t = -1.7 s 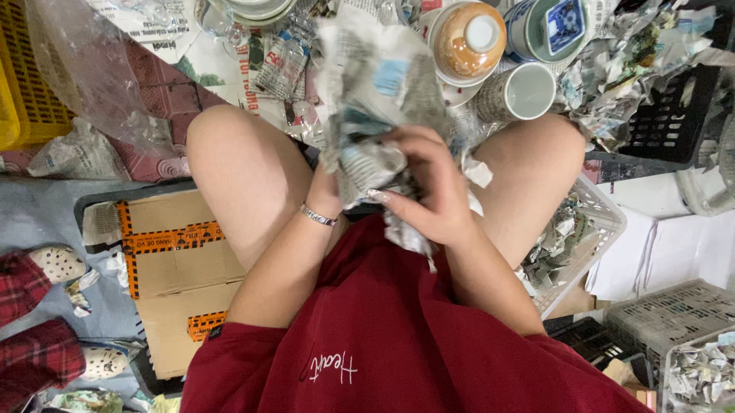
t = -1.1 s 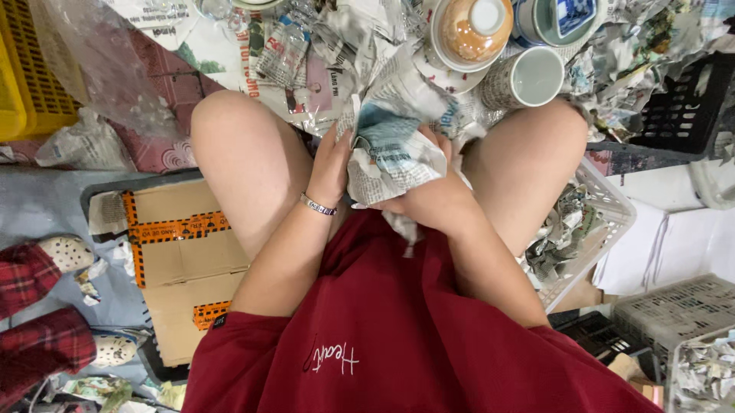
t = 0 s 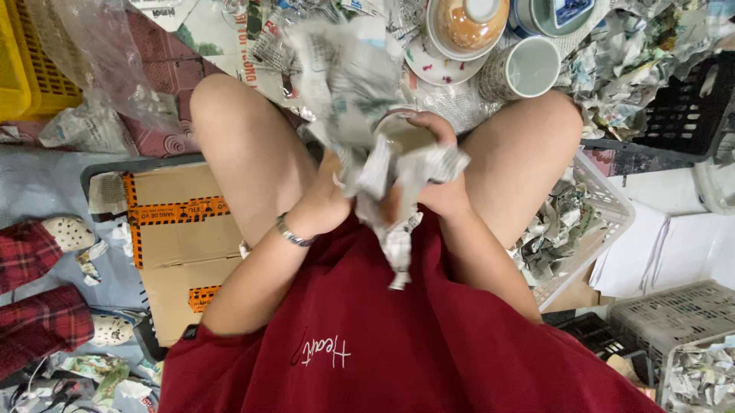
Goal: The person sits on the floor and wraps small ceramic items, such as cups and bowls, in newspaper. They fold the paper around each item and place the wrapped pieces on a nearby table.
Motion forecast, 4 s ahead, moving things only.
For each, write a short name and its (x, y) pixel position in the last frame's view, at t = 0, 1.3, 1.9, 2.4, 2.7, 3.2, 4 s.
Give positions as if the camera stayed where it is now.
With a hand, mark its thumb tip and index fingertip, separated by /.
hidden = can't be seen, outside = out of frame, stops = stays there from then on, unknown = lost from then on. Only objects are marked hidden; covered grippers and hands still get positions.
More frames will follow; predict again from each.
cream ceramic mug with blue print: (404, 134) (383, 158) (376, 180) (375, 167) (390, 176) (733, 39) outside
newspaper sheet with colour photo: (362, 120) (320, 136) (312, 143) (344, 176) (344, 176) (386, 171) (379, 150)
left hand: (357, 176)/(363, 173) (344, 189)/(332, 174) (350, 176)/(343, 179) (359, 164)/(342, 183) (375, 170)/(357, 185) (378, 224)/(381, 181) (387, 225)/(388, 172)
right hand: (391, 188)/(417, 118) (381, 168)/(393, 151) (386, 190)/(396, 142) (409, 220)/(419, 150) (402, 216)/(392, 164) (692, 95)/outside outside

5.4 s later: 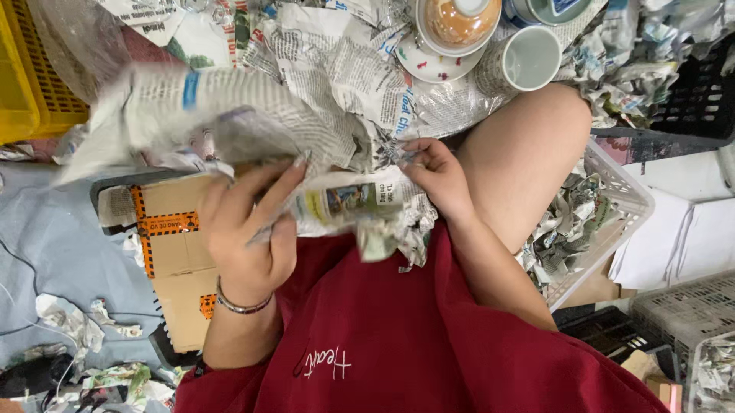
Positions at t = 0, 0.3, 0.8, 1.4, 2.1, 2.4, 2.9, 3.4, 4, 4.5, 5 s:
newspaper sheet with colour photo: (258, 149) (341, 179) (355, 185) (368, 167) (388, 167) (384, 169) (347, 173) (164, 157) (362, 131) (364, 130) (291, 118)
left hand: (288, 204)/(296, 171) (328, 179)/(338, 149) (343, 186)/(336, 176) (350, 205)/(362, 180) (353, 307)/(382, 239) (318, 308)/(348, 242) (327, 276)/(339, 240) (265, 232)/(263, 216) (379, 208)/(364, 199) (395, 183)/(388, 147) (313, 161)/(304, 145)
right hand: (402, 167)/(404, 148) (392, 206)/(397, 174) (415, 216)/(408, 179) (405, 140)/(402, 109) (467, 103)/(455, 99) (439, 110)/(442, 93) (402, 144)/(396, 122) (408, 140)/(404, 119) (435, 109)/(414, 111) (403, 130)/(398, 115) (395, 148)/(395, 104)

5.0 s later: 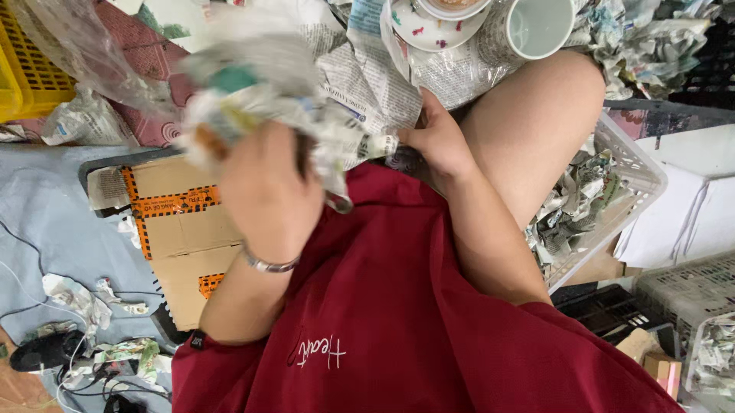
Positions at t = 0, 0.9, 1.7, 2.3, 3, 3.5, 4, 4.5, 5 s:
newspaper sheet with colour photo: (281, 103) (344, 95) (351, 104) (349, 116) (352, 118) (356, 111) (349, 109) (345, 103) (352, 112)
small torn newspaper scrap: hidden hidden hidden (463, 105) (677, 134) hidden hidden hidden hidden
left hand: (303, 152)/(293, 134) (378, 133)/(358, 92) (381, 149)/(358, 117) (381, 135)/(341, 80) (387, 141)/(349, 88) (390, 142)/(353, 86) (391, 147)/(350, 86) (384, 153)/(363, 108) (384, 157)/(388, 117)
right hand: (394, 135)/(394, 87) (404, 118)/(395, 108) (389, 145)/(409, 108) (470, 95)/(470, 85) (692, 140)/(711, 131) (527, 164)/(526, 168) (596, 132)/(605, 131) (411, 115)/(414, 102) (422, 109)/(437, 96)

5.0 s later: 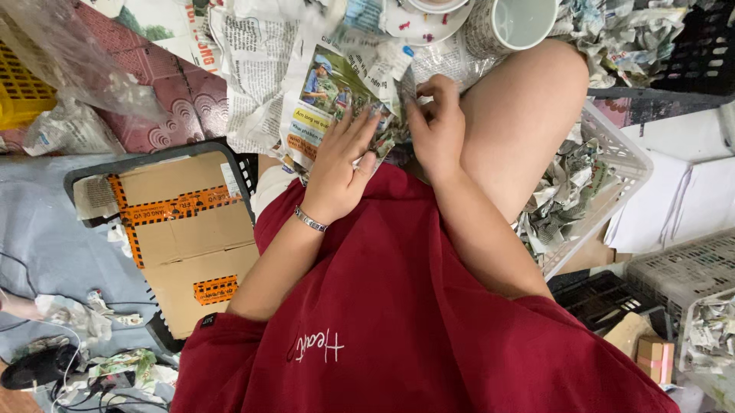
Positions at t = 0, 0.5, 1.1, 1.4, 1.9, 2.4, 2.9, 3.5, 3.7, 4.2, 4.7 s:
newspaper sheet with colour photo: (341, 109) (327, 115) (342, 114) (352, 122) (342, 107) (346, 108) (362, 97) (366, 111) (365, 106) (360, 116) (357, 125)
newspaper sheet with blue headline: (255, 75) (255, 75) (255, 75) (255, 75) (255, 75) (255, 75) (255, 75) (255, 75) (255, 75) (265, 82) (129, 101)
left hand: (376, 152)/(378, 112) (380, 187)/(385, 134) (380, 196)/(377, 147) (354, 124)/(347, 119) (376, 127)/(368, 91) (379, 147)/(362, 80) (398, 160)/(375, 106) (364, 208)/(375, 173) (355, 217)/(368, 177) (252, 124)/(245, 117) (202, 175)/(186, 168)
right hand: (412, 103)/(425, 89) (385, 112)/(386, 110) (393, 107)/(395, 98) (394, 113)/(396, 92) (387, 126)/(387, 121) (393, 114)/(404, 100) (392, 111)/(457, 44) (427, 100)/(432, 63) (436, 92)/(430, 74) (432, 100)/(428, 76) (422, 101)/(418, 83)

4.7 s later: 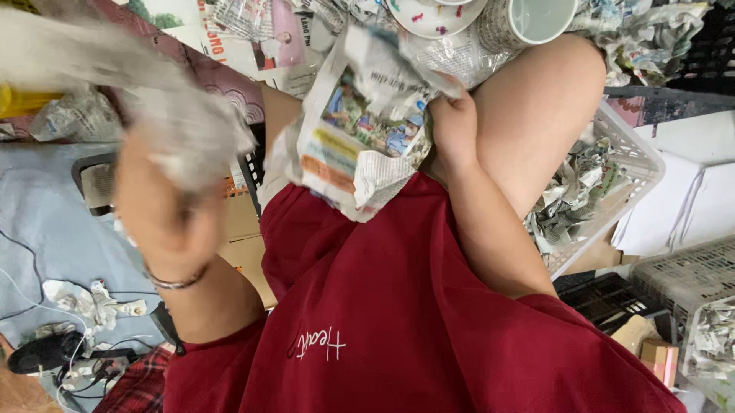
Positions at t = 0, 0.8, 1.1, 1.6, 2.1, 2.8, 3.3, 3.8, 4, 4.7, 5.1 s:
newspaper sheet with colour photo: (365, 120) (405, 83) (398, 58) (399, 41) (400, 41) (380, 124) (398, 110) (407, 82) (414, 61) (392, 101) (392, 109)
newspaper sheet with blue headline: (144, 92) (363, 153) (402, 167) (364, 134) (364, 140) (329, 129) (343, 139) (362, 160) (381, 178) (371, 198) (369, 208)
left hand: (211, 167)/(195, 161) (354, 234)/(347, 233) (365, 258)/(353, 257) (356, 205)/(332, 196) (410, 153)/(398, 83) (350, 110)/(335, 30) (332, 154)/(353, 84) (375, 185)/(395, 103) (387, 221)/(415, 127) (402, 206)/(387, 150) (399, 232)/(379, 202)
right hand: (432, 98)/(428, 79) (432, 83)/(422, 89) (438, 75)/(417, 89) (423, 88)/(406, 91) (427, 89)/(408, 86) (429, 82)/(404, 83) (431, 85)/(409, 83) (436, 82)/(413, 79) (445, 79)/(423, 71) (449, 78)/(428, 69) (446, 78)/(431, 66)

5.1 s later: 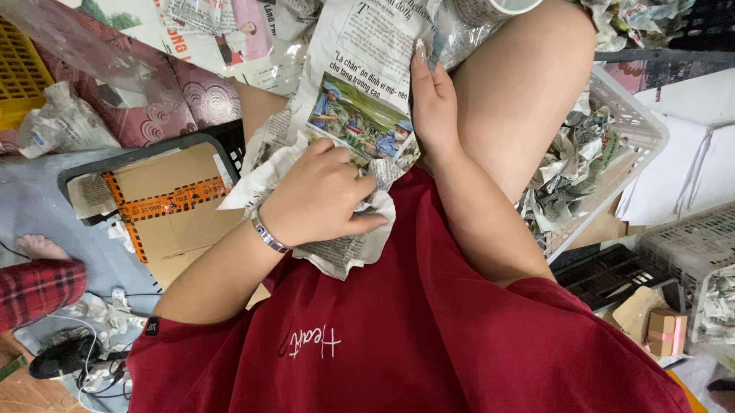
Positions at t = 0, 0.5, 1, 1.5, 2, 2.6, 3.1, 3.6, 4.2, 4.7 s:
newspaper sheet with colour photo: (367, 98) (364, 97) (361, 94) (354, 114) (363, 86) (366, 78) (368, 111) (374, 32) (396, 21) (384, 8)
newspaper sheet with blue headline: (316, 204) (310, 205) (298, 206) (216, 202) (272, 120) (318, 157) (315, 145) (348, 145) (352, 131) (348, 134)
left hand: (379, 224)/(357, 194) (371, 222)/(349, 203) (377, 247)/(369, 238) (300, 195)/(304, 165) (358, 156)/(352, 158) (407, 170)/(418, 166) (353, 139)/(299, 137) (379, 168)/(382, 114) (362, 121)/(359, 87) (349, 89)/(298, 26)
right hand: (420, 60)/(405, 48) (421, 59)/(405, 49) (420, 55)/(424, 65) (406, 61)/(412, 55) (399, 64)/(406, 59) (396, 71)/(397, 75) (398, 65)/(398, 63) (404, 66)/(392, 70) (395, 90)/(385, 85) (393, 93)/(384, 87)

